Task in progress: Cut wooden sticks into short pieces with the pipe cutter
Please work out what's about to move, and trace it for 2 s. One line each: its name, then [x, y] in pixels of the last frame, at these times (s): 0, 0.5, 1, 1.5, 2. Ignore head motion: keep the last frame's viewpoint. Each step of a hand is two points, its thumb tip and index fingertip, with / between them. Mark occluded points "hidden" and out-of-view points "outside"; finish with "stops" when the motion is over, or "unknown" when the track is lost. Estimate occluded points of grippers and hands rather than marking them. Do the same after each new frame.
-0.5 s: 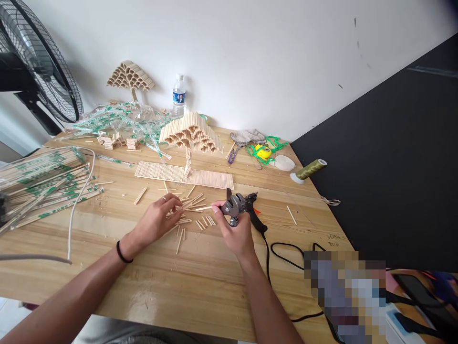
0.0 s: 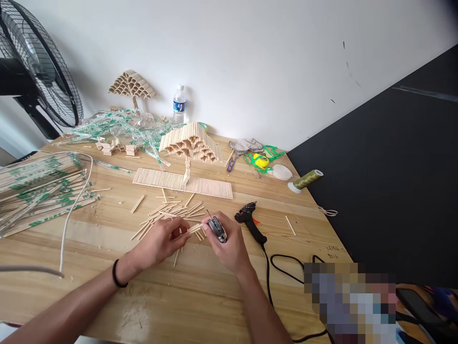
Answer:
metal pipe cutter: [217, 228] [213, 233] [199, 233] [199, 233] [197, 229]
right hand: [206, 226]/[204, 229] [212, 234]/[204, 225] [206, 236]/[199, 223] stops

